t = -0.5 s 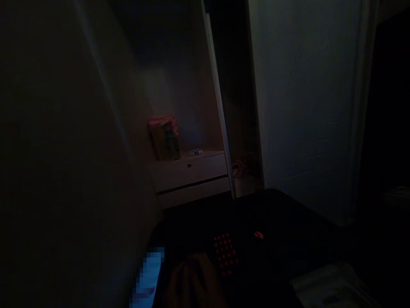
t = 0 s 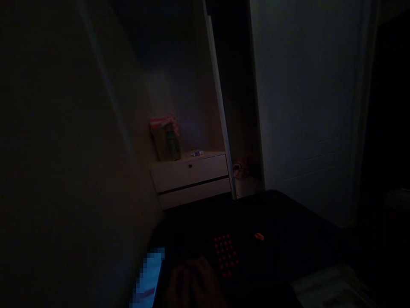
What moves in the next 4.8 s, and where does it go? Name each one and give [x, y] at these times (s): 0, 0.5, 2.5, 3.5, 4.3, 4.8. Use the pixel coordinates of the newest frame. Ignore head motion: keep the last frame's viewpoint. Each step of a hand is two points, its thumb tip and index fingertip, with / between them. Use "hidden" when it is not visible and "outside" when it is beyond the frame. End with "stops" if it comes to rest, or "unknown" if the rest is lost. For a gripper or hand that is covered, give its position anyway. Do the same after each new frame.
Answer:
small dark puzzle cube: [190, 275] [189, 275] [190, 270] [193, 265] [193, 265] [193, 270]
left hand: [186, 273]/[184, 270] [184, 278]/[183, 272] [176, 272]/[174, 268] [185, 273]/[186, 264] [184, 273]/[184, 262] [183, 271]/[182, 260]
right hand: [191, 275]/[187, 264] [191, 276]/[187, 264] [195, 270]/[191, 261] stops

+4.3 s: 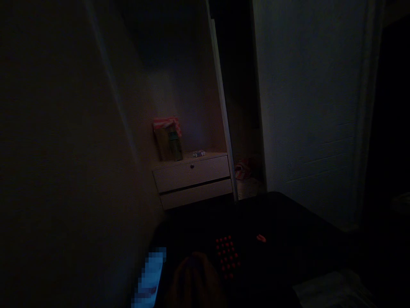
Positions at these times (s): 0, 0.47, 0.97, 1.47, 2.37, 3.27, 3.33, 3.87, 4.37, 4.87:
right hand: [194, 273]/[195, 258] [197, 270]/[192, 259] [194, 273]/[193, 259] [196, 271]/[194, 261] [198, 269]/[195, 263] [192, 274]/[191, 263] [193, 276]/[192, 260] [196, 270]/[192, 267] [200, 264]/[195, 266] [201, 265]/[197, 258]

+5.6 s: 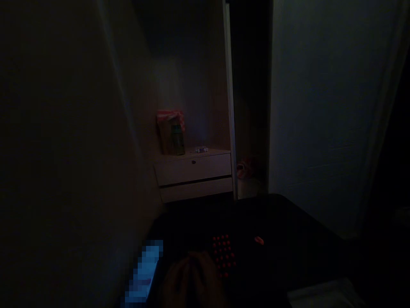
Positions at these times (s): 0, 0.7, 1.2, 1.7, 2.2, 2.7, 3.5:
left hand: [187, 266]/[189, 260] [185, 263]/[185, 257] [187, 263]/[182, 254] [185, 263]/[183, 260] [185, 263]/[187, 252] [184, 263]/[186, 254] [185, 259]/[185, 258]
right hand: [195, 265]/[188, 255] [194, 261]/[187, 259] [196, 254]/[192, 255] [195, 257]/[191, 254] [193, 258]/[189, 253] stops

